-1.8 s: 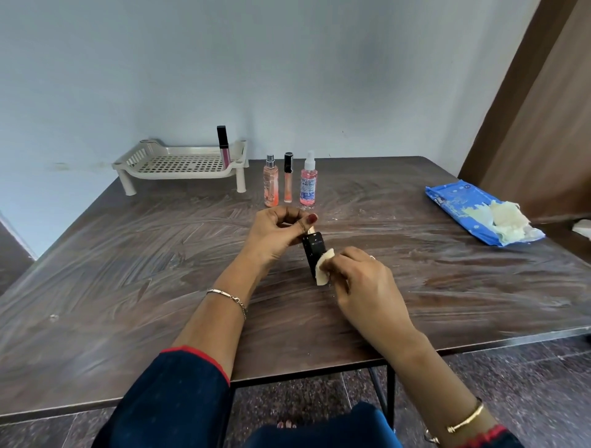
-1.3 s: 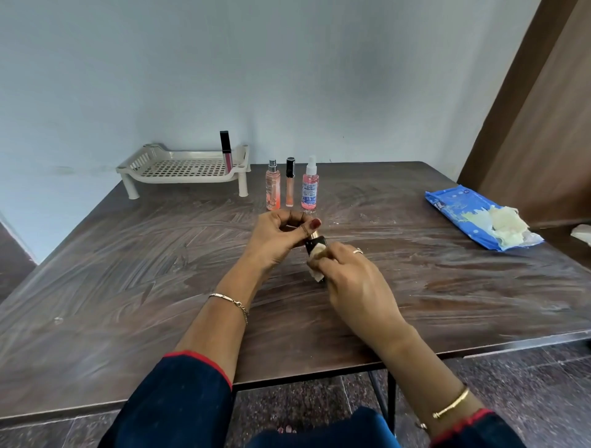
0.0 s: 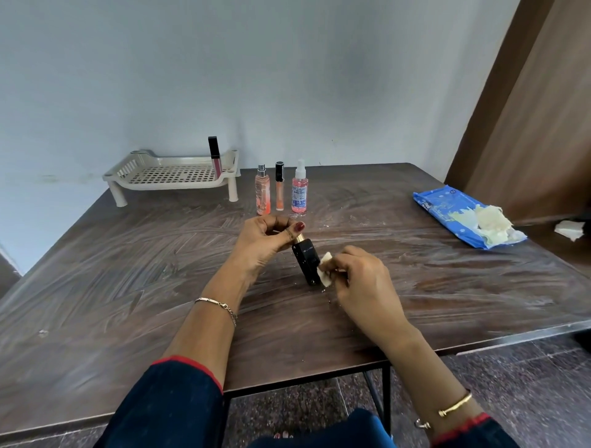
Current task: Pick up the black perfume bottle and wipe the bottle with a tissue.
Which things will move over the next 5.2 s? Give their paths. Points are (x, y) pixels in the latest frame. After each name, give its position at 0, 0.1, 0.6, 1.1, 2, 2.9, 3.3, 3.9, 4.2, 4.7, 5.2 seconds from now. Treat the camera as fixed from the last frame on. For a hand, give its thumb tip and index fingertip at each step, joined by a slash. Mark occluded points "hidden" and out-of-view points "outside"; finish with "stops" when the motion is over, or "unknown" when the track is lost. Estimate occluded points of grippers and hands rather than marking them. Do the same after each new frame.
crumpled white tissue: (324, 269) (317, 266) (312, 249) (317, 295) (306, 242) (325, 285) (324, 253) (309, 265) (308, 254) (314, 256) (317, 288)
right hand: (335, 276)/(321, 272) (328, 274)/(313, 269) (320, 254)/(310, 249) (327, 294)/(313, 293) (314, 257)/(303, 243) (325, 290)/(321, 284) (326, 258)/(333, 255) (321, 281)/(309, 272) (324, 269)/(309, 261) (326, 271)/(313, 259) (331, 295)/(316, 291)

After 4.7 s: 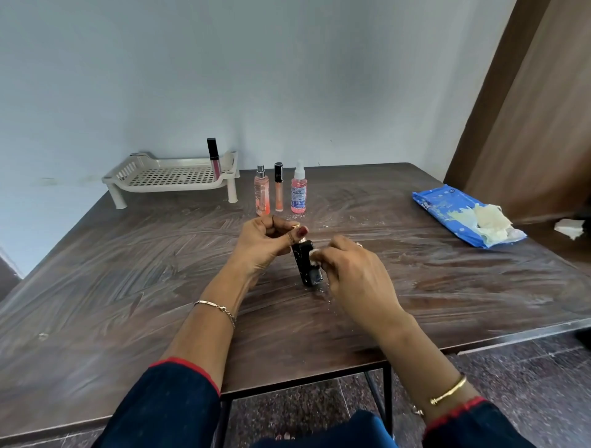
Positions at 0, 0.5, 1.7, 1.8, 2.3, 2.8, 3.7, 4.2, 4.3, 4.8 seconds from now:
crumpled white tissue: (314, 256) (317, 288) (309, 245) (306, 245) (306, 266) (310, 275) (303, 258) (304, 257) (309, 271) (327, 275)
right hand: (326, 271)/(313, 260) (331, 295)/(316, 291) (318, 252)/(307, 243) (314, 253)/(305, 243) (314, 272)/(304, 266) (324, 287)/(315, 284) (316, 274)/(308, 266) (314, 273)/(308, 266) (322, 284)/(313, 280) (340, 284)/(331, 284)

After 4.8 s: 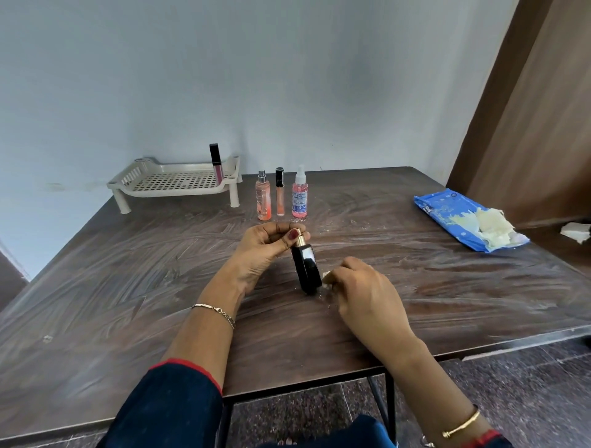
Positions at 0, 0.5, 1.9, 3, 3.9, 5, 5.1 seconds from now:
black perfume bottle: (307, 267) (307, 265) (306, 255) (311, 266) (309, 266) (305, 234) (306, 233)
crumpled white tissue: (326, 280) (337, 255) (305, 267) (310, 246) (307, 249) (326, 253) (329, 249)
left hand: (300, 235)/(304, 228) (308, 233)/(300, 230) (304, 227)/(305, 226) (309, 230)/(307, 232) (311, 228)/(296, 233) (278, 211)/(279, 211) (278, 210)/(280, 212)
right hand: (339, 289)/(330, 288) (343, 263)/(338, 258) (318, 276)/(307, 274) (318, 246)/(311, 244) (316, 261)/(305, 251) (325, 252)/(330, 245) (328, 249)/(333, 242)

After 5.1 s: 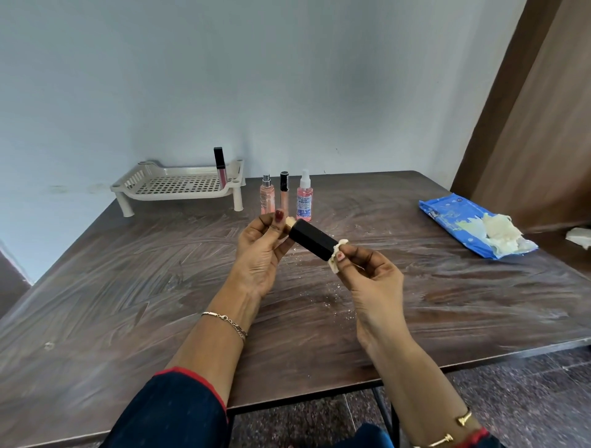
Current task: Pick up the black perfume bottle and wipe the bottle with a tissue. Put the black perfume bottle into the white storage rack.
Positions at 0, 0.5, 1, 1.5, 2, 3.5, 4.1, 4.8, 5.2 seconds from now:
black perfume bottle: (312, 239) (319, 237) (318, 250) (316, 245) (319, 256) (322, 251) (304, 234) (290, 219) (235, 196)
crumpled white tissue: (335, 256) (346, 247) (321, 245) (321, 262) (321, 224) (312, 248) (319, 264) (315, 249) (279, 233)
left hand: (284, 216)/(286, 217) (293, 217)/(300, 212) (309, 223)/(333, 232) (317, 231)/(330, 232) (331, 254)/(333, 247) (335, 259)/(334, 244) (303, 225)/(316, 220) (286, 216)/(298, 208) (236, 190)/(237, 183)
right hand: (335, 255)/(340, 248) (335, 252)/(347, 247) (327, 256)/(321, 242) (325, 277)/(320, 260) (337, 256)/(325, 230) (329, 263)/(310, 246) (337, 286)/(318, 268) (322, 254)/(310, 244) (283, 241)/(272, 230)

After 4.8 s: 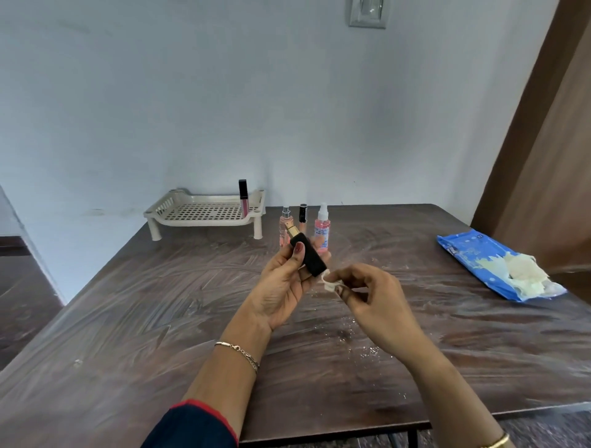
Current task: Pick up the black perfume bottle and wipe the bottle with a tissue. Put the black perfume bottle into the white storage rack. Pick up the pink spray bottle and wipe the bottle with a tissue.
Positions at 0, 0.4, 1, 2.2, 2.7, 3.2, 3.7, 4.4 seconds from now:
black perfume bottle: (307, 252) (257, 229) (212, 192) (229, 206) stops
crumpled white tissue: (331, 283) (297, 266) (261, 239) (296, 234) (354, 239) (361, 242) (367, 249) (344, 295)
pink spray bottle with white nozzle: (322, 233) (322, 233) (322, 233) (322, 233) (322, 233) (322, 233) (323, 252) (309, 303)
left hand: (304, 249)/(316, 241) (258, 223)/(259, 216) (213, 190)/(208, 180) (238, 174)/(218, 147) (319, 188)/(319, 186) (327, 207)/(327, 203) (326, 215)/(317, 216) (312, 255)/(302, 259)
right hand: (338, 288)/(327, 278) (300, 273)/(290, 263) (264, 239)/(256, 233) (298, 233)/(294, 225) (357, 239)/(356, 232) (362, 243)/(360, 235) (369, 250)/(369, 241) (348, 298)/(346, 283)

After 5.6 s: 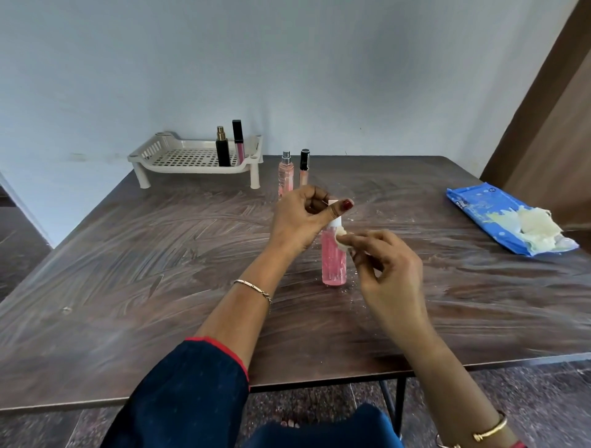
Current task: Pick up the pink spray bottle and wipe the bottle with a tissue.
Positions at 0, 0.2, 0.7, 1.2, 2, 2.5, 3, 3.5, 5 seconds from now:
crumpled white tissue: (342, 238) (338, 242) (334, 228) (331, 272) (328, 250) (334, 270) (327, 230) (347, 234) (349, 234)
left hand: (352, 201)/(336, 202) (350, 201)/(341, 202) (336, 206)/(339, 203) (322, 205)/(327, 203) (327, 205)/(330, 203) (327, 205)/(325, 206) (333, 206)/(331, 208) (333, 211)/(336, 205) (335, 212)/(343, 205)
right hand: (353, 252)/(341, 234) (353, 255)/(337, 239) (343, 241)/(335, 223) (341, 290)/(325, 279) (347, 281)/(328, 261) (349, 294)/(334, 280) (334, 242)/(327, 230) (353, 237)/(340, 228) (348, 241)/(333, 232)

